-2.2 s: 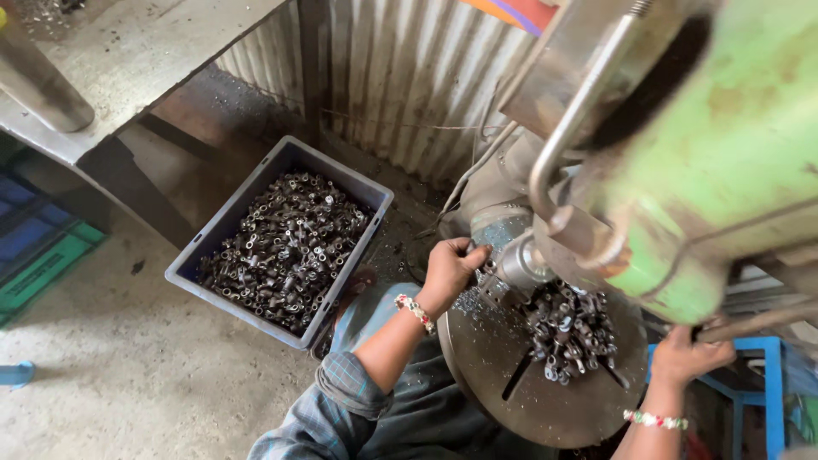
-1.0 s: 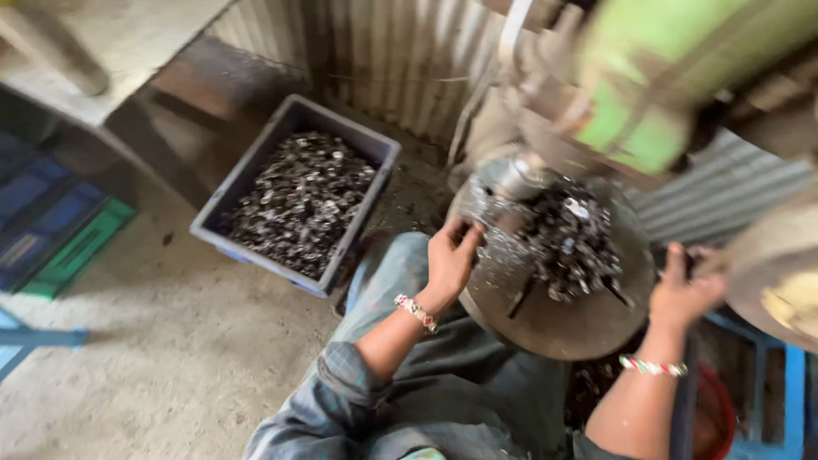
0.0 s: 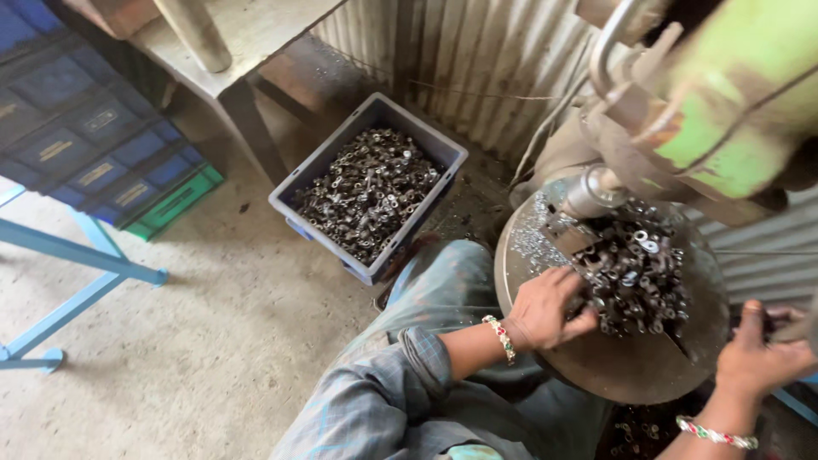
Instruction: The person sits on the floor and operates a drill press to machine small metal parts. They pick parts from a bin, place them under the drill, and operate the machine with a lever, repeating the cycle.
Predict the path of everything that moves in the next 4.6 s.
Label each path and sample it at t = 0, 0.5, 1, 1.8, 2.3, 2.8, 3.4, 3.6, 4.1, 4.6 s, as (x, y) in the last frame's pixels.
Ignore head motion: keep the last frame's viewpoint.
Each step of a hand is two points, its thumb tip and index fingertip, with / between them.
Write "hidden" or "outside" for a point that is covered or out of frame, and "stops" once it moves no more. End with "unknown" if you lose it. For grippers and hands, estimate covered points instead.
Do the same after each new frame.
drill press feed lever: (795, 330) outside outside outside outside outside outside outside outside (797, 332)
small metal part: (575, 304) (528, 224) (556, 217) (557, 217) (549, 208) (556, 223) (560, 228) (556, 231) (559, 222) (483, 199)
left hand: (585, 309)/(576, 284) (535, 230)/(532, 217) (551, 214)/(555, 206) (562, 212)/(564, 211) (551, 188)/(533, 209) (567, 203)/(555, 216) (560, 212)/(550, 223) (558, 213)/(552, 223) (562, 201)/(560, 215) (459, 180)/(468, 194)
right hand: (748, 308)/(758, 317) (764, 314)/(778, 330) (776, 320)/(791, 337) outside (787, 312)/(788, 322) (799, 301)/(795, 320) outside outside outside (759, 296)/(784, 315)

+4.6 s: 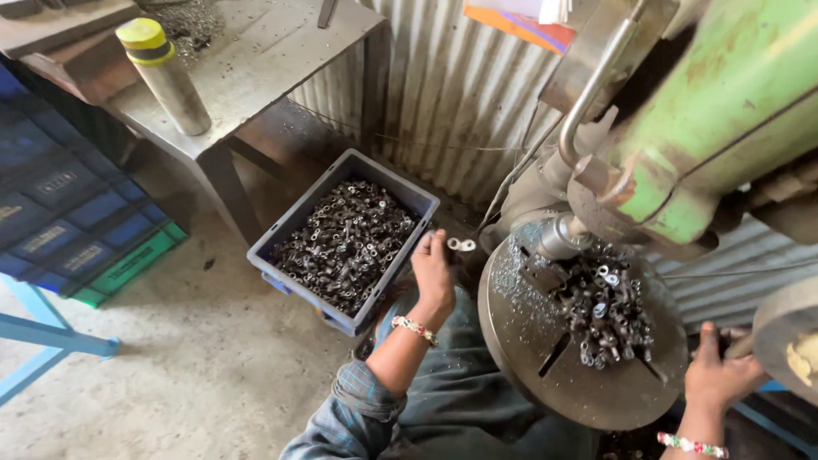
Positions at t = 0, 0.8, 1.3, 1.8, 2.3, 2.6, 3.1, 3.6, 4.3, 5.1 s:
drill press feed lever: (741, 346) hidden hidden (792, 319) (806, 350) (803, 341) (798, 325) (788, 327) (805, 348) (810, 342)
small metal part: hidden hidden (545, 363) (495, 264) (522, 261) (525, 266) (490, 239) (507, 249) (522, 268) (498, 238)
left hand: (435, 228)/(444, 240) (557, 374)/(571, 359) (543, 372)/(531, 351) (492, 268)/(492, 253) (518, 257)/(526, 255) (523, 264)/(526, 260) (502, 240)/(500, 241) (511, 239)/(499, 250) (527, 255)/(519, 265) (492, 225)/(491, 238)
right hand: (706, 317)/(729, 332) (680, 318)/(708, 308) unknown

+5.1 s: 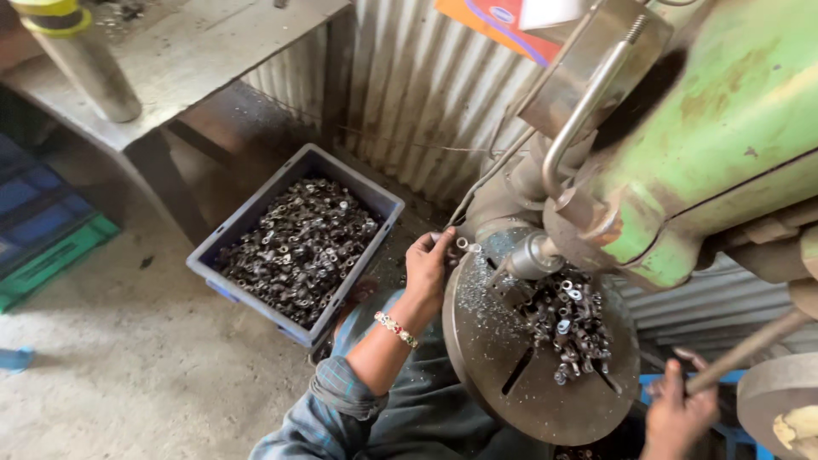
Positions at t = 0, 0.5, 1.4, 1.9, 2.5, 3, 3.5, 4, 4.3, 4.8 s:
drill press feed lever: (744, 350) hidden hidden hidden (687, 349) (739, 343) (752, 358) (774, 329) (763, 326) (746, 322)
small metal part: (463, 245) (365, 228) hidden hidden hidden hidden hidden hidden hidden hidden
small metal part: hidden hidden hidden hidden (498, 329) (479, 274) (486, 266) (492, 273) (486, 267) (478, 251)
left hand: (458, 232)/(456, 244) (371, 244)/(386, 250) (577, 352)/(585, 326) (558, 375)/(564, 357) (519, 337)/(506, 321) (481, 279)/(480, 262) (483, 264)/(490, 260) (490, 268)/(490, 266) (486, 264)/(487, 261) (477, 242)/(480, 238)
right hand: (671, 354)/(677, 358) (646, 341)/(653, 351) (629, 333)/(622, 332) (639, 330)/(626, 334) (646, 342)/(664, 354) (656, 345)/(678, 361) (664, 355)/(681, 371) (696, 290)/(712, 292) (705, 236)/(717, 243) (650, 345)/(664, 350)

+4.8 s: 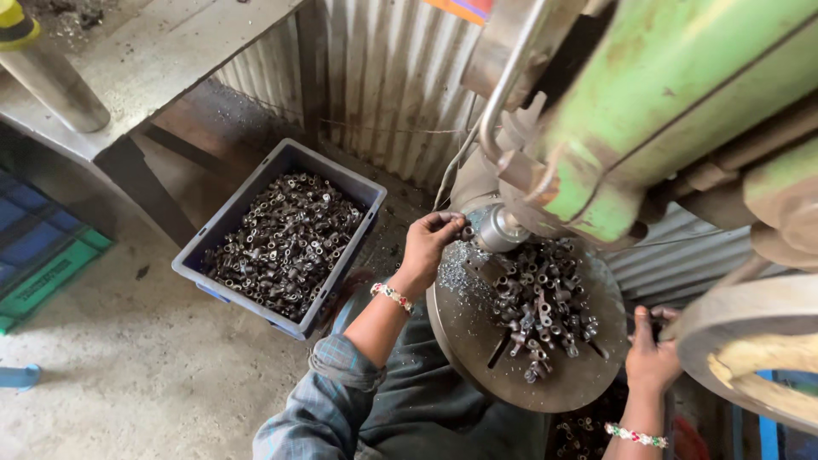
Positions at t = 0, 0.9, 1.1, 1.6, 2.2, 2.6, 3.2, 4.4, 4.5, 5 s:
drill press feed lever: (734, 279) (732, 271) (735, 272) (724, 287) (746, 277) (737, 262) (680, 331) hidden hidden hidden
small metal part: (463, 231) (456, 234) (458, 234) (460, 237) (473, 255) (470, 247) (441, 235) hidden hidden hidden
small metal part: hidden hidden hidden hidden hidden hidden hidden hidden (482, 309) (450, 283)
left hand: (460, 223)/(464, 218) (457, 222)/(447, 235) (458, 221)/(444, 236) (461, 223)/(452, 232) (477, 241)/(469, 250) (474, 230)/(467, 240) (433, 223)/(432, 237) (494, 322)/(474, 304) (496, 317)/(475, 301) (459, 280)/(452, 276)
right hand: (641, 309)/(656, 314) (637, 307)/(651, 310) (637, 308)/(651, 313) (638, 310)/(652, 316) (670, 252)/(681, 255) (672, 239)/(676, 249) (639, 319)/(665, 329) (626, 310)/(654, 297) (624, 307)/(648, 294) (640, 311)/(647, 326)

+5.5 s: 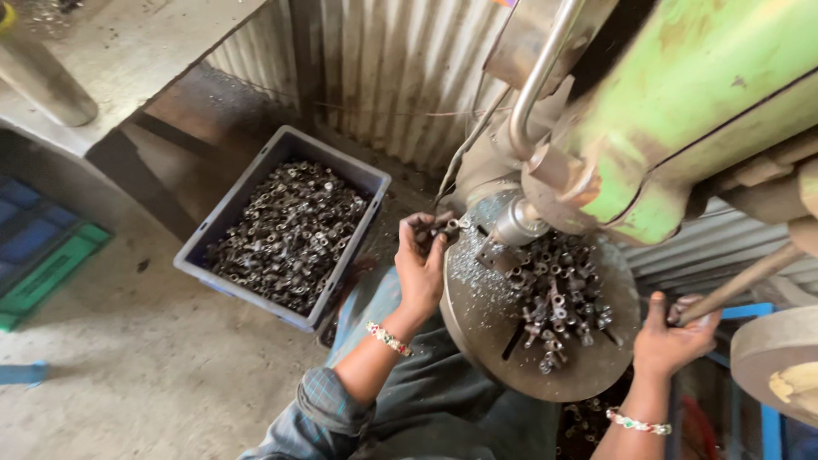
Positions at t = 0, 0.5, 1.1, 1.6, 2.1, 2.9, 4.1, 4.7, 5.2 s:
drill press feed lever: (739, 282) (746, 293) (751, 296) (754, 298) (760, 294) (750, 257) (753, 281) (748, 276) (714, 274)
small metal part: (440, 230) (467, 234) (465, 227) (474, 232) (478, 232) (480, 237) (477, 243) (465, 232) (427, 242)
left hand: (442, 235)/(432, 223) (464, 240)/(463, 228) (466, 233)/(464, 216) (472, 241)/(477, 219) (479, 233)/(482, 216) (471, 230)/(474, 225) (481, 230)/(480, 244) (459, 215)/(464, 226) (397, 226)/(407, 236)
right hand: (656, 293)/(685, 301) (658, 294)/(683, 306) (663, 300)/(691, 307) (664, 299)/(691, 310) (674, 296)/(692, 306) (697, 227)/(703, 238) (684, 258)/(690, 269) (684, 265)/(688, 275) (663, 266)/(670, 276)

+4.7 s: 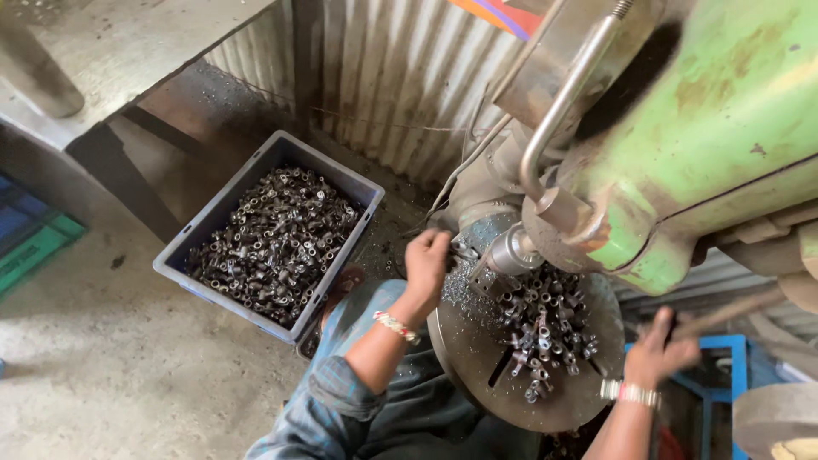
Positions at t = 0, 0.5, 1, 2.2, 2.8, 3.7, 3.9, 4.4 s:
drill press feed lever: (729, 312) (696, 307) hidden (718, 314) (721, 314) (733, 295) (721, 320) (727, 286)
small metal part: (456, 250) (418, 259) hidden hidden hidden hidden hidden hidden
small metal part: hidden hidden (474, 317) (452, 256) (471, 250) (462, 244) (435, 226) (452, 238)
left hand: (451, 232)/(455, 243) (389, 241)/(399, 252) (489, 325)/(476, 308) (463, 262)/(457, 248) (471, 244)/(469, 242) (458, 233)/(456, 238) (424, 209)/(418, 230) (456, 226)/(445, 239)
right hand: (668, 297)/(672, 306) (648, 296)/(654, 306) (626, 300)/(654, 291) (654, 308)/(661, 321) (652, 312)/(659, 326) (674, 275)/(686, 279) (648, 324)/(654, 333) (634, 317)/(646, 319)

